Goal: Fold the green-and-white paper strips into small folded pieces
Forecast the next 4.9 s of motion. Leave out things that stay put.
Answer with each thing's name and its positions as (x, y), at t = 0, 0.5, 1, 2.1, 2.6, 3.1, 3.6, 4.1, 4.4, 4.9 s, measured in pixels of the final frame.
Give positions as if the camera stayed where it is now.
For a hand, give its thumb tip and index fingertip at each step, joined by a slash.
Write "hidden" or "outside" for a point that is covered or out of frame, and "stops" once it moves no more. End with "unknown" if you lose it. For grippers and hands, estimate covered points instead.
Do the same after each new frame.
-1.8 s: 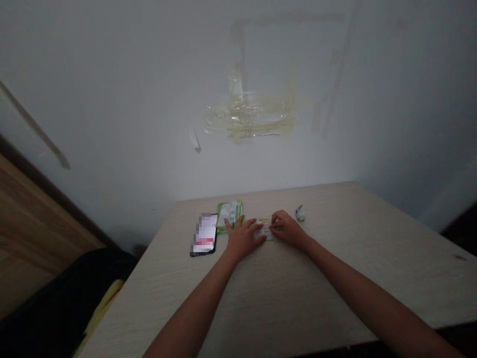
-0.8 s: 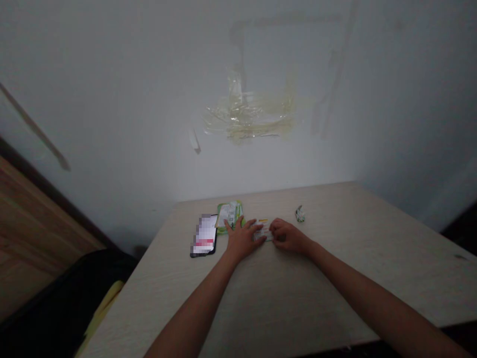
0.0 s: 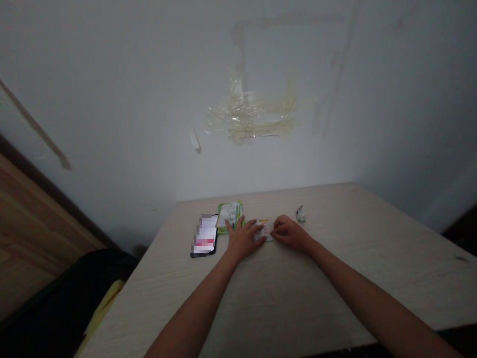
left hand: (266, 238)/(264, 227) (265, 238)/(264, 227) (266, 239)/(265, 227) (264, 237)/(263, 226) (265, 240)/(263, 230) (265, 238)/(263, 231) (265, 237)/(263, 233) (262, 236)/(257, 218) (262, 237)/(256, 223) (262, 235)/(260, 228)
right hand: (273, 234)/(272, 237) (272, 229)/(271, 230) (270, 224)/(267, 220) (271, 239)/(265, 230) (271, 236)/(265, 230) (270, 238)/(266, 232) (269, 235)/(267, 233) (272, 229)/(266, 219) (280, 226)/(269, 213) (277, 230)/(271, 227)

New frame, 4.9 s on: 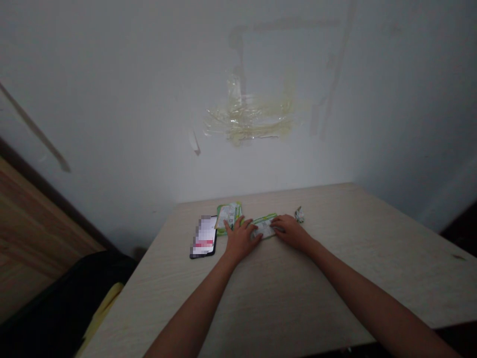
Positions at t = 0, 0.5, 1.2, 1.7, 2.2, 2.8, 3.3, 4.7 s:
right hand: (276, 230)/(270, 228) (273, 240)/(267, 230) (272, 236)/(268, 232) (274, 229)/(273, 228) (273, 226)/(271, 214) (272, 230)/(269, 227) (272, 231)/(266, 226) (270, 233)/(264, 232)

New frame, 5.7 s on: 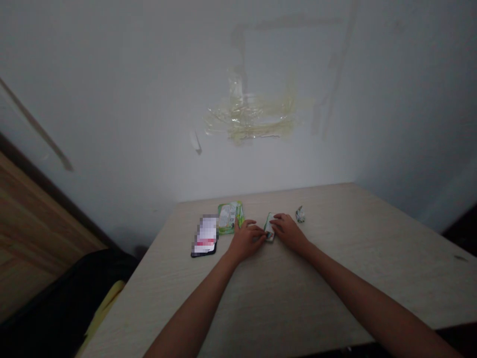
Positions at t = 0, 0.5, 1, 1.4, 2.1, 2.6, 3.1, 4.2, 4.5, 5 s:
right hand: (274, 226)/(270, 222) (272, 229)/(265, 225) (270, 229)/(265, 226) (270, 230)/(264, 226) (269, 231)/(264, 227) (269, 231)/(264, 227) (270, 230)/(265, 227) (276, 236)/(275, 239) (278, 241)/(281, 246) (279, 238)/(278, 241)

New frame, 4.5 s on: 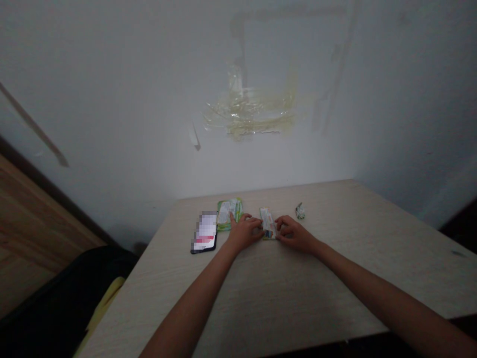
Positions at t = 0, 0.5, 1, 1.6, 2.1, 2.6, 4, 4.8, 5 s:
right hand: (278, 237)/(280, 242) (278, 234)/(278, 238) (277, 232)/(277, 236) (275, 224)/(274, 226) (274, 218)/(273, 220) (272, 214)/(272, 216) (269, 223)/(266, 223) (269, 228)/(268, 229) (269, 227)/(268, 227)

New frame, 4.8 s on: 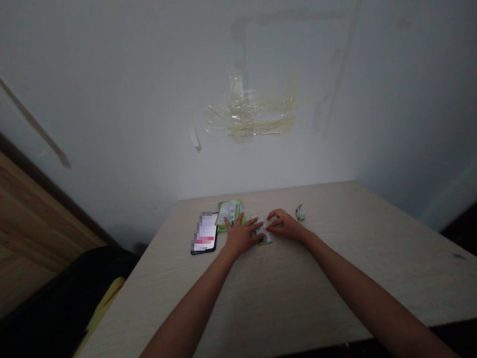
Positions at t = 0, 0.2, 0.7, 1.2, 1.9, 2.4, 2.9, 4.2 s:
right hand: (270, 229)/(269, 230) (269, 228)/(268, 228) (266, 223)/(265, 223) (264, 217)/(262, 216) (264, 215)/(264, 216) (265, 223)/(265, 224) (268, 229)/(268, 231) (273, 238)/(272, 243)

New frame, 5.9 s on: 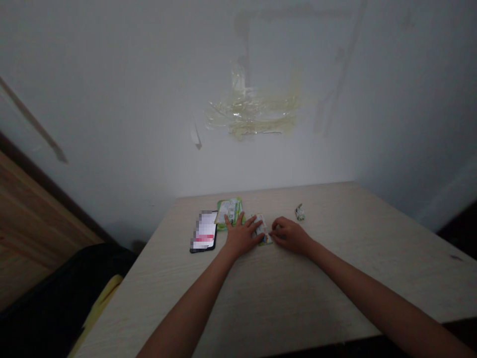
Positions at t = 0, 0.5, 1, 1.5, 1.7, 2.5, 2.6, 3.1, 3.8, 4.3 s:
right hand: (273, 236)/(271, 237) (269, 227)/(269, 227) (264, 218)/(264, 218) (264, 214)/(262, 213) (265, 214)/(263, 213) (269, 226)/(266, 228) (269, 227)/(266, 229) (275, 240)/(271, 243) (275, 242)/(271, 244) (270, 240)/(264, 235)

